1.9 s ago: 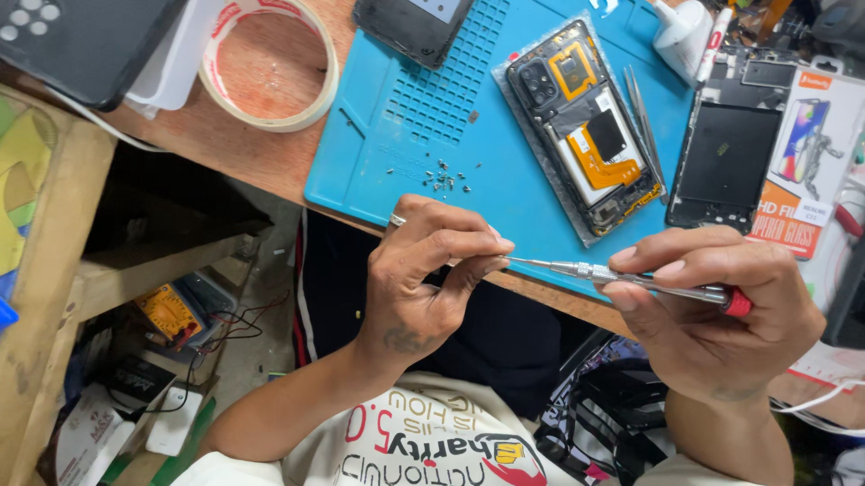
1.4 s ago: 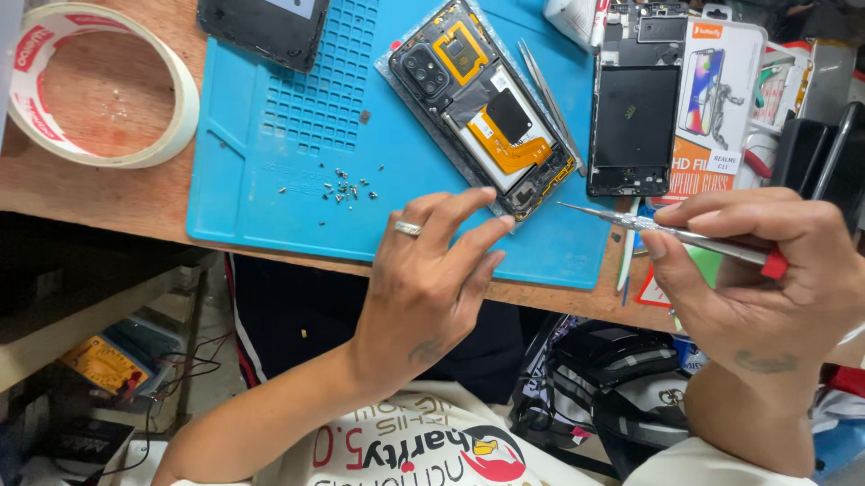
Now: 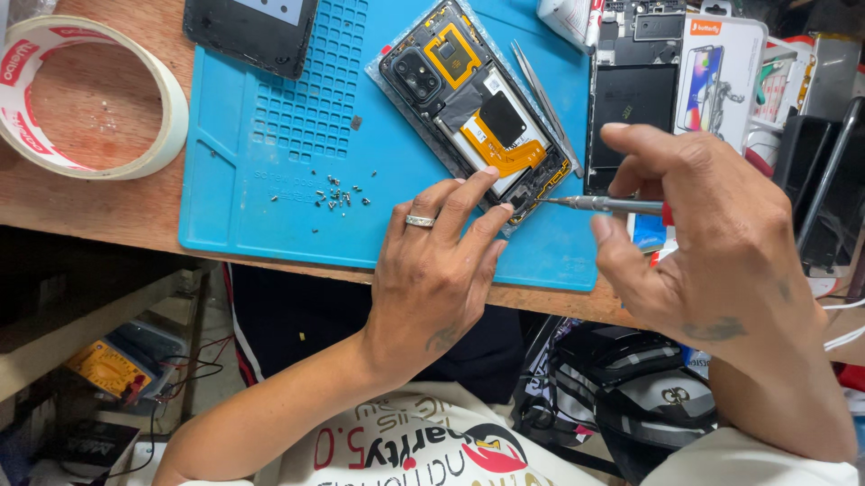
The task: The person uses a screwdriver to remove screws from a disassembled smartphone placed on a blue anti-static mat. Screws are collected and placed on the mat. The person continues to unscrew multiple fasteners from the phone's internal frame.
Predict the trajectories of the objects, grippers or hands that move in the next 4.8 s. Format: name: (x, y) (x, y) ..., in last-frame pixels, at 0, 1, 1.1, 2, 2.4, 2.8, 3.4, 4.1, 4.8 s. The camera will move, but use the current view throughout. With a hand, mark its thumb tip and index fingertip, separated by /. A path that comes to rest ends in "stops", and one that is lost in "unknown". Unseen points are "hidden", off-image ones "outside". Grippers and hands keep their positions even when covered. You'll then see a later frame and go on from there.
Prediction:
silver precision screwdriver with red cap: (611, 205) (606, 206) (602, 214) (525, 230) (429, 221) (399, 201) (423, 201) (513, 245) (581, 284)
tiny metal screw: hidden hidden hidden hidden hidden (318, 188) (328, 189) (388, 236) (466, 261)
left hand: (497, 247)/(505, 209) (497, 248)/(505, 207) (498, 252)/(505, 209) (282, 231)/(294, 203) (269, 229)/(301, 213) (270, 229)/(291, 187) (322, 223)/(295, 195) (370, 252)/(355, 236) (457, 276)/(454, 260)
right hand: (600, 216)/(625, 143) (588, 202)/(606, 150) (595, 193)/(604, 153) (523, 238)/(551, 211) (431, 222)/(445, 209) (396, 200)/(405, 185) (419, 197)/(442, 183) (500, 238)/(551, 219) (566, 277)/(624, 240)

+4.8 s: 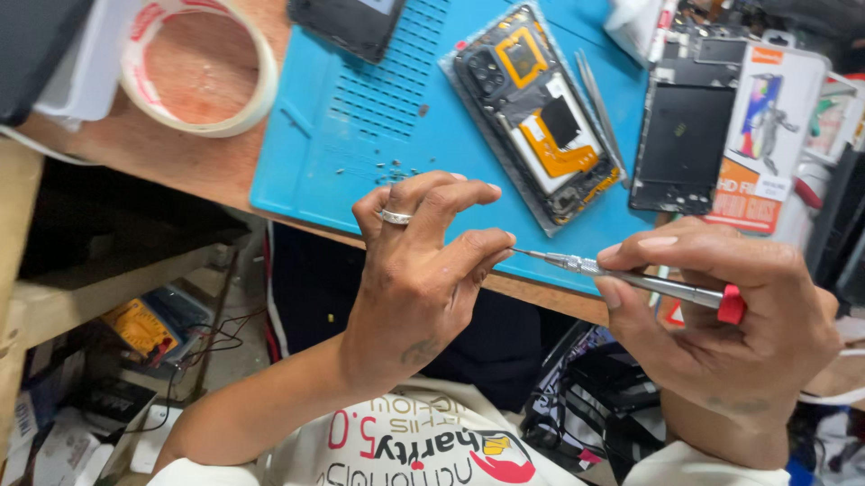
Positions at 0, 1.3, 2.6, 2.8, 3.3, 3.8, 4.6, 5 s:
silver precision screwdriver with red cap: (630, 277) (659, 210) (661, 201) (658, 204) (690, 194) (551, 199) (530, 204) (523, 207)
tiny metal screw: (514, 248) (585, 191) hidden hidden hidden hidden hidden hidden
left hand: (506, 260)/(508, 243) (543, 246)/(554, 207) (544, 248)/(556, 209) (542, 251)/(555, 210) (533, 265)/(548, 225) (361, 221)/(366, 195) (345, 214)/(385, 185) (357, 206)/(381, 189)
right hand: (614, 270)/(679, 237) (631, 203)/(672, 159) (641, 183)/(662, 150) (630, 189)/(662, 154) (660, 201)/(699, 189) (542, 208)/(598, 188) (523, 206)/(571, 190) (511, 208)/(557, 195)

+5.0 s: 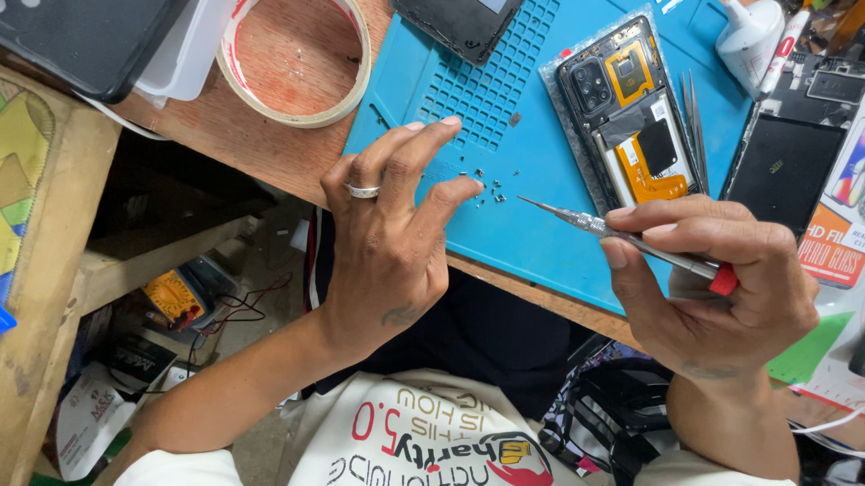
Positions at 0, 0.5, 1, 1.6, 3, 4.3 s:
silver precision screwdriver with red cap: (626, 236) (607, 241) (607, 241) (566, 228) (626, 274) (807, 274)
tiny metal screw: hidden hidden hidden (474, 195) (502, 241) (713, 230)
left hand: (436, 208)/(467, 194) (439, 216)/(472, 203) (427, 206)/(458, 198) (433, 204)/(454, 195) (495, 249)/(487, 245) (623, 280)/(649, 250)
right hand: (610, 234)/(672, 230) (591, 241)/(654, 231) (591, 238)/(650, 229) (553, 230)/(597, 218) (608, 270)/(677, 252) (772, 269)/(845, 255)

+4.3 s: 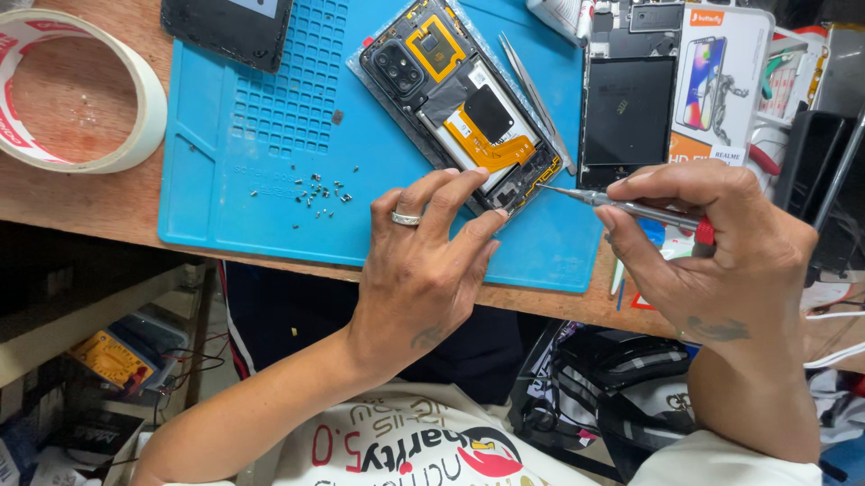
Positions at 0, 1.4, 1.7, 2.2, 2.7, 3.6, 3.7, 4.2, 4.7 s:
silver precision screwdriver with red cap: (626, 207) (607, 188) (605, 186) (599, 187) (602, 193) (621, 170) (584, 198) (460, 218) (437, 221)
left hand: (490, 252)/(499, 218) (485, 253)/(498, 215) (485, 253)/(496, 215) (485, 251)/(496, 215) (486, 251)/(494, 214) (470, 290)/(483, 258) (456, 292)/(456, 270) (262, 228)/(277, 211) (271, 225)/(290, 207)
right hand: (600, 209)/(646, 181) (589, 174)/(597, 133) (586, 168)/(607, 123) (585, 161)/(593, 116) (588, 165)/(601, 135) (578, 221)/(620, 196) (545, 235)/(591, 210) (453, 223)/(489, 198) (431, 225)/(461, 200)

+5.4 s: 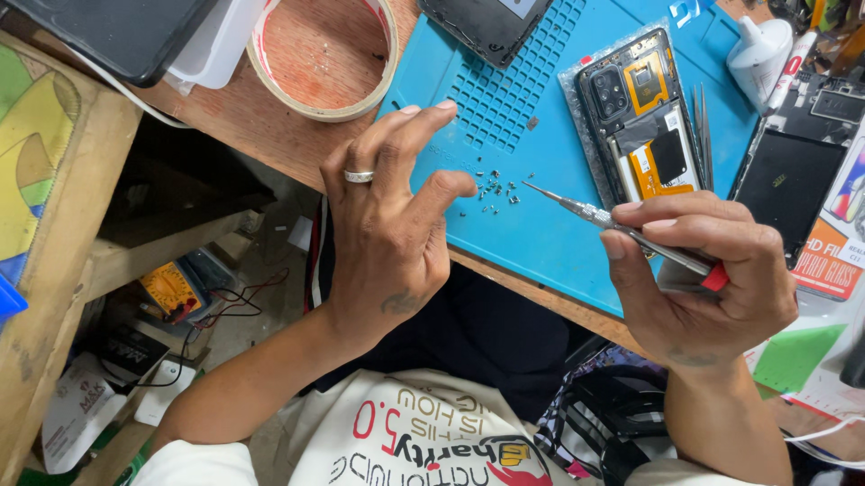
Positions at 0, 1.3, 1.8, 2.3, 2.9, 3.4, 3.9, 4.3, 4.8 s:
silver precision screwdriver with red cap: (626, 229) (632, 244) (617, 244) (647, 254) (669, 271) (669, 270) (672, 272) (669, 272) (766, 282)
tiny metal screw: hidden hidden (517, 204) (533, 221) (542, 240) (541, 239) (543, 241) (542, 241) (628, 236)
left hand: (431, 204)/(459, 199) (464, 219)/(512, 211) (451, 217)/(496, 187) (507, 234)/(506, 203) (534, 252)/(528, 246) (532, 248)/(526, 246) (534, 251)/(527, 248) (535, 251)/(528, 248) (551, 254)/(562, 234)
right hand: (609, 227)/(670, 228) (619, 238)/(672, 228) (600, 240)/(649, 228) (634, 244)/(692, 238) (658, 260)/(729, 247) (658, 261)/(727, 244) (667, 262)/(732, 252) (663, 259)/(730, 252) (767, 274)/(839, 280)

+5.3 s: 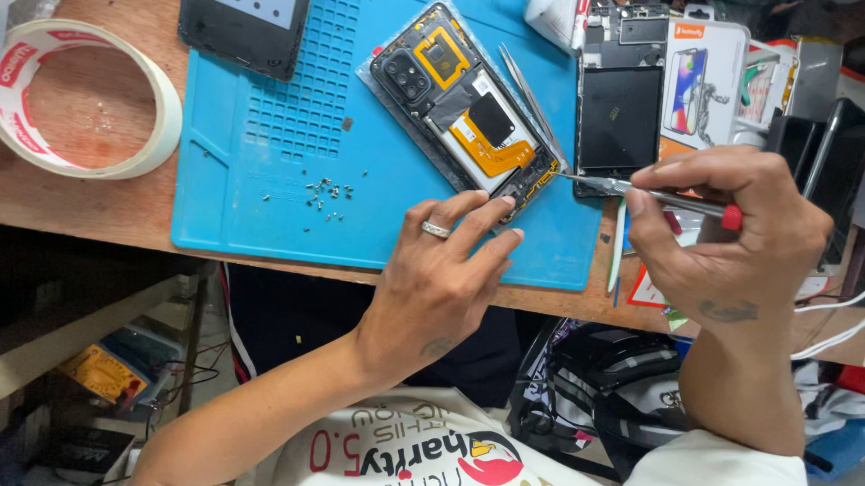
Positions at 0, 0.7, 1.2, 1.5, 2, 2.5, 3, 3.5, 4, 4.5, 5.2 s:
silver precision screwdriver with red cap: (650, 194) (629, 184) (608, 174) (607, 162) (610, 171) (614, 174) (601, 171) (618, 169) (501, 214) (479, 218) (475, 221)
left hand: (501, 270)/(516, 237) (496, 270)/(510, 238) (496, 268)/(508, 239) (496, 268)/(509, 239) (497, 270)/(507, 239) (498, 268)/(507, 240) (500, 267)/(509, 239) (485, 275)/(501, 246) (338, 262)/(348, 234) (283, 226)/(296, 219) (278, 222)/(306, 204)
right hand: (633, 183)/(675, 175) (602, 174)/(628, 156) (581, 175)/(607, 131) (596, 164)/(609, 107) (592, 153)/(601, 124) (597, 157)/(608, 119) (573, 172)/(607, 115) (591, 170)/(626, 138) (482, 219)/(538, 197) (465, 223)/(506, 198) (463, 225)/(501, 201)

